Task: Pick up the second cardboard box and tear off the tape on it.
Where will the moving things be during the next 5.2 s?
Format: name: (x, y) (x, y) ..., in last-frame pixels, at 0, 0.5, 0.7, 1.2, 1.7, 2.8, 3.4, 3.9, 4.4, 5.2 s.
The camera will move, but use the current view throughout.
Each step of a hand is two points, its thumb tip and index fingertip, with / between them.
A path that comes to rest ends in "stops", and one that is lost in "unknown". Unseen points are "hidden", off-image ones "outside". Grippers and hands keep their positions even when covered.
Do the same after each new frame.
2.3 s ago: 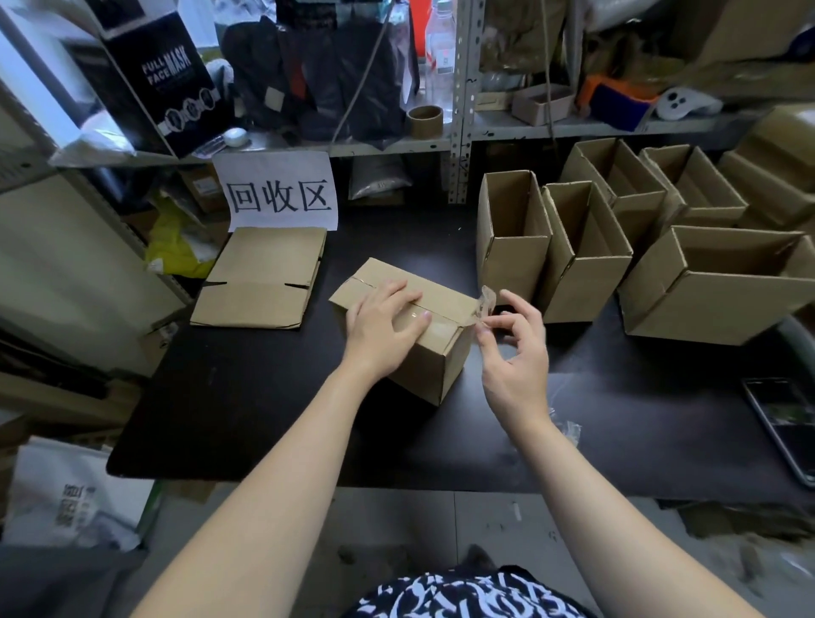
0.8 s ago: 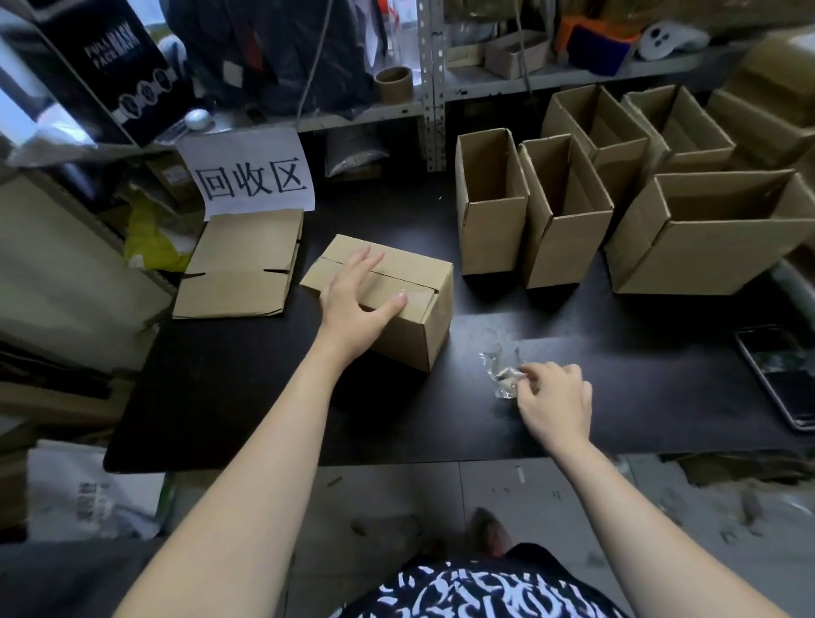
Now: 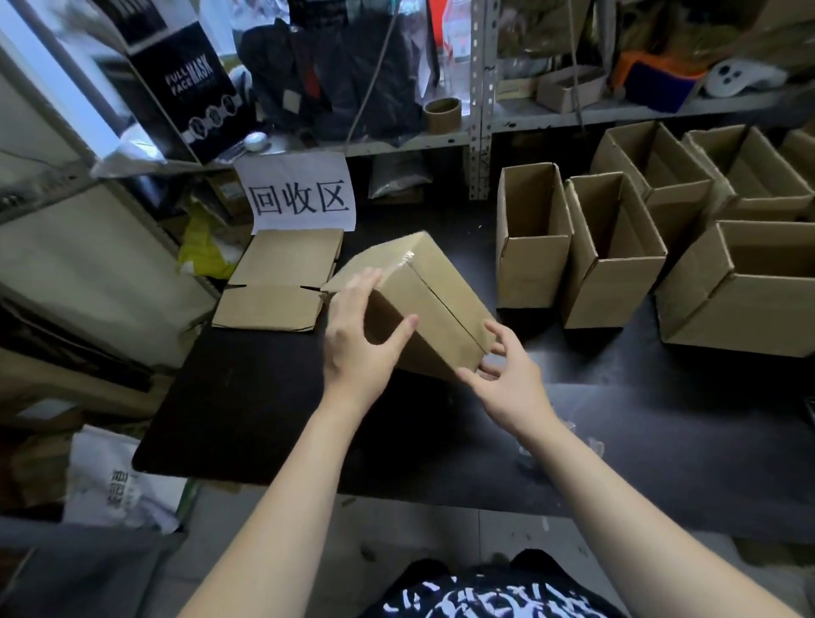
brown cardboard box: (414, 306) (450, 333) (455, 337) (459, 336) (457, 336) (462, 331) (458, 325) (455, 306) (438, 303) (433, 311)
strip of clear tape: (406, 259) (406, 259) (406, 259) (496, 335) (495, 335) (509, 322) (487, 317) (447, 315) (418, 313) (408, 309)
left hand: (410, 317)/(378, 270) (483, 376)/(466, 344) (497, 360)/(487, 317) (503, 345)/(507, 317) (499, 341)/(509, 317) (514, 319)/(505, 313) (478, 330)/(460, 314) (430, 314)/(421, 292) (402, 324)/(402, 315) (379, 319)/(388, 321)
right hand: (457, 370)/(484, 321) (509, 356)/(515, 335) (506, 359)/(513, 341) (511, 338)/(512, 329) (516, 337)/(512, 338) (513, 342)/(521, 325) (505, 324)/(508, 316) (459, 335)/(489, 298) (424, 337)/(451, 304) (419, 333)/(442, 298)

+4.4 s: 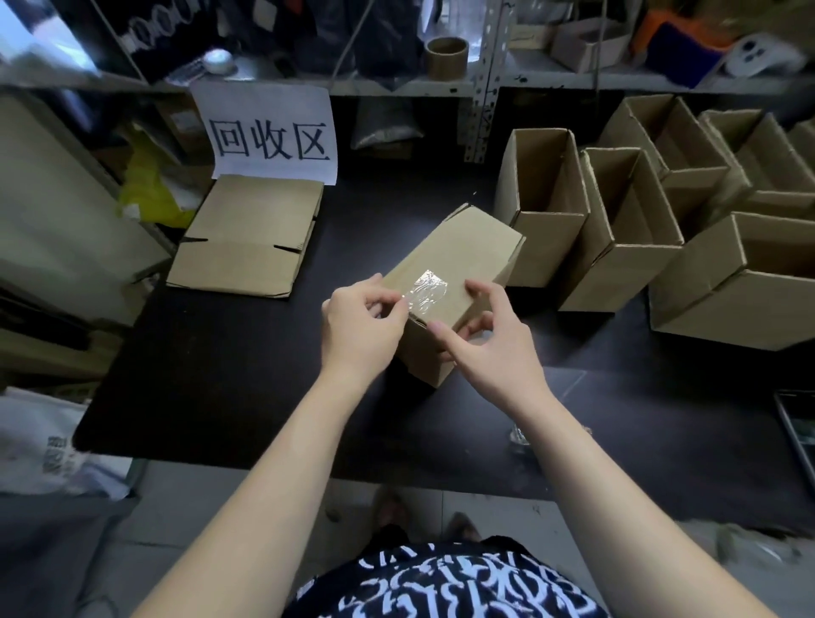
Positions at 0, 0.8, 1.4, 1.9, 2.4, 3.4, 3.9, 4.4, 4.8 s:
brown cardboard box: (448, 283) (442, 291) (437, 289) (436, 294) (430, 281) (407, 310) (414, 331) (395, 292) (322, 297)
strip of clear tape: (424, 292) (412, 286) (407, 285) (413, 290) (408, 294) (471, 266) (415, 269) (438, 267) (419, 265)
left hand: (405, 303)/(405, 294) (378, 295)/(388, 299) (391, 295)/(388, 279) (394, 296)/(405, 290) (438, 353)/(405, 253) (375, 364)/(354, 256) (378, 388)/(338, 279) (403, 340)/(338, 229) (374, 341)/(350, 234)
right hand: (432, 321)/(462, 284) (427, 316)/(450, 277) (421, 316)/(443, 277) (430, 303)/(445, 264) (430, 271)/(427, 277) (499, 262)/(488, 260) (445, 261)/(435, 266) (459, 265)/(452, 264) (455, 263)/(452, 261)

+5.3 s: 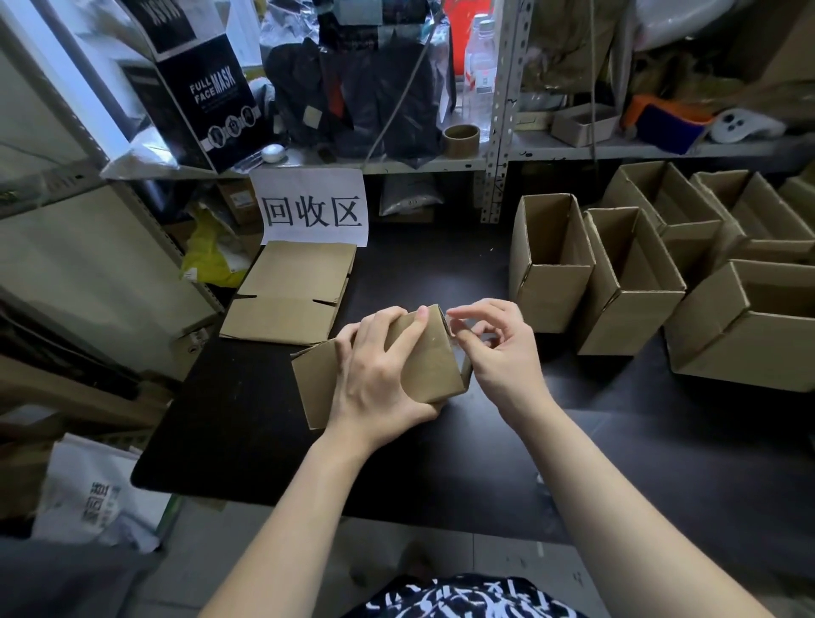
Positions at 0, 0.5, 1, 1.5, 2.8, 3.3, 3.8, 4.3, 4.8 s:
brown cardboard box: (388, 363) (388, 372) (396, 371) (394, 375) (395, 370) (412, 372) (425, 352) (452, 348) (462, 395)
strip of clear tape: (457, 335) (478, 312) (469, 349) (462, 334) (450, 339) (466, 341) (496, 360) (560, 437) hidden
left hand: (433, 406)/(418, 309) (436, 408)/(415, 315) (447, 406)/(427, 318) (438, 416)/(425, 324) (452, 390)/(424, 318) (443, 416)/(430, 330) (460, 391)/(419, 305) (485, 395)/(431, 305) (487, 456)/(449, 359)
right hand: (454, 322)/(450, 315) (457, 325)/(499, 282) (464, 310)/(453, 338) (461, 321)/(449, 308) (454, 349)/(465, 327) (474, 352)/(471, 350) (513, 367)/(509, 366) (566, 430)/(567, 443) (584, 424)/(576, 412)

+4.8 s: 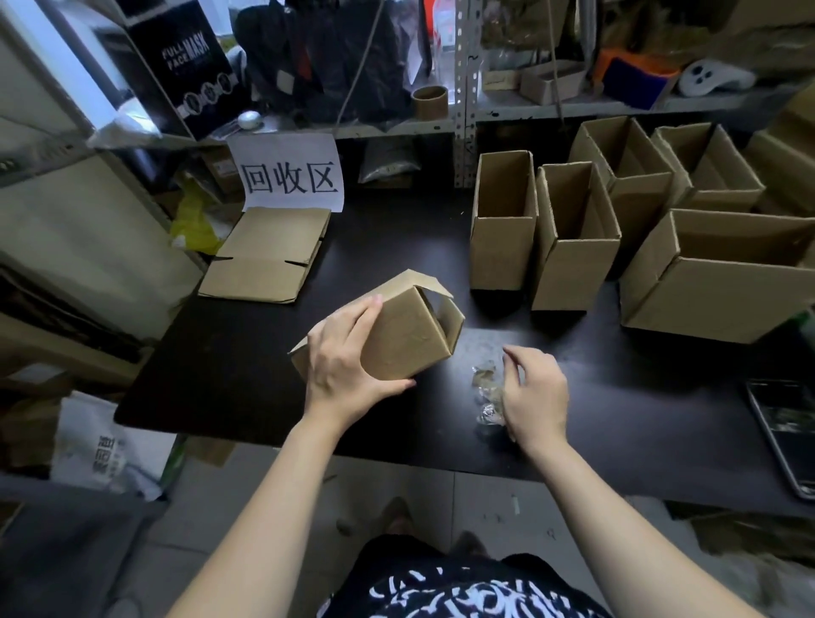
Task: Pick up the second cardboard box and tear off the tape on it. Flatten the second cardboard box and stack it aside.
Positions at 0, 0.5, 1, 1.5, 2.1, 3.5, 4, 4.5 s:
brown cardboard box: (388, 331) (368, 356) (362, 361) (354, 340) (366, 330) (374, 328) (330, 282) (271, 250)
left hand: (412, 387)/(376, 297) (392, 427)/(380, 345) (348, 433)/(353, 355) (309, 338)/(272, 312) (311, 337)/(292, 302) (323, 335)/(302, 312) (279, 290)/(251, 267) (214, 254)/(199, 237)
right hand: (511, 363)/(506, 352) (428, 343)/(449, 317) (405, 350)/(428, 333) (392, 320)/(421, 312) (395, 299)/(425, 284) (391, 332)/(423, 313) (354, 293)/(383, 267) (278, 258)/(313, 235)

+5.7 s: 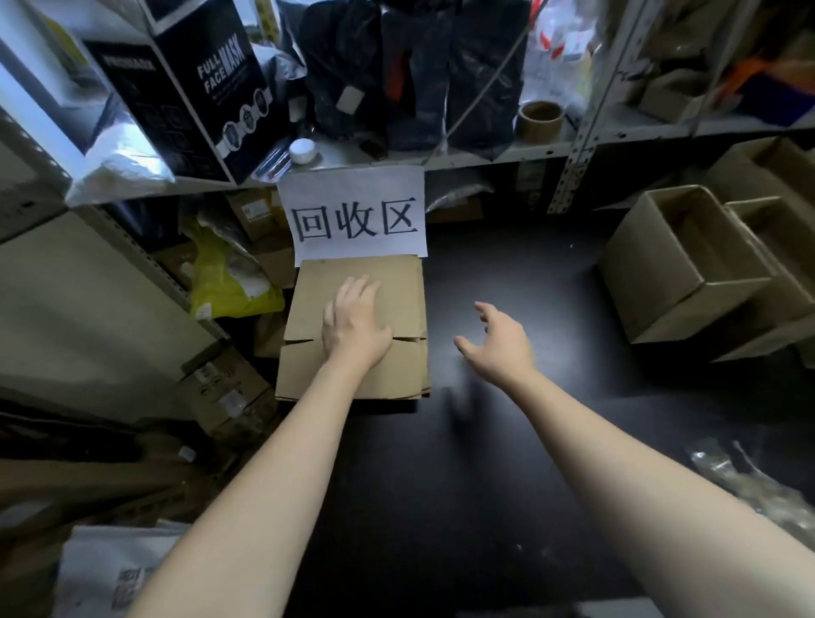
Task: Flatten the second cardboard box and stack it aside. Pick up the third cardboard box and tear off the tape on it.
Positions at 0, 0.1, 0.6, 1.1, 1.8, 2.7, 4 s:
brown cardboard box: (679, 262) (679, 262) (679, 262) (679, 262) (672, 260) (707, 371) (700, 442)
left hand: (384, 321)/(373, 278) (419, 320)/(403, 278) (641, 343)/(607, 307) (667, 338)/(631, 307) (678, 327)/(629, 303) (722, 480)/(670, 421) (731, 488)/(688, 443)
right hand: (458, 335)/(479, 300) (492, 338)/(509, 303) (714, 366)/(713, 320) (721, 360)/(729, 335) (687, 338)/(689, 316) (758, 462)/(748, 412) (778, 486)/(762, 465)

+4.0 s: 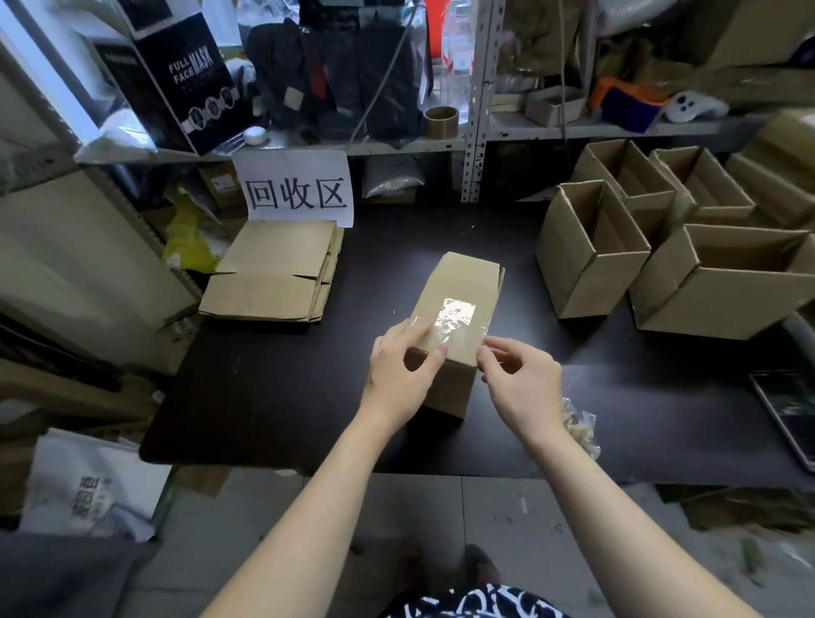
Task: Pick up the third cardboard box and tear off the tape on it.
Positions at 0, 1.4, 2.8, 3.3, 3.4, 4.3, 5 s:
brown cardboard box: (453, 329) (460, 323) (464, 325) (464, 322) (464, 323) (454, 310) (445, 311)
strip of clear tape: (453, 317) (453, 317) (453, 317) (453, 317) (453, 317) (453, 343) (486, 334)
left hand: (441, 343)/(430, 319) (433, 351)/(438, 336) (435, 348)/(436, 330) (441, 345)/(439, 327) (442, 346)/(439, 327) (447, 357)/(441, 319) (462, 342)/(456, 312)
right hand: (481, 348)/(479, 337) (471, 335)/(464, 329) (474, 330)/(469, 330) (470, 344)/(472, 321) (471, 338)/(471, 309) (465, 350)/(466, 346) (514, 339)/(497, 340)

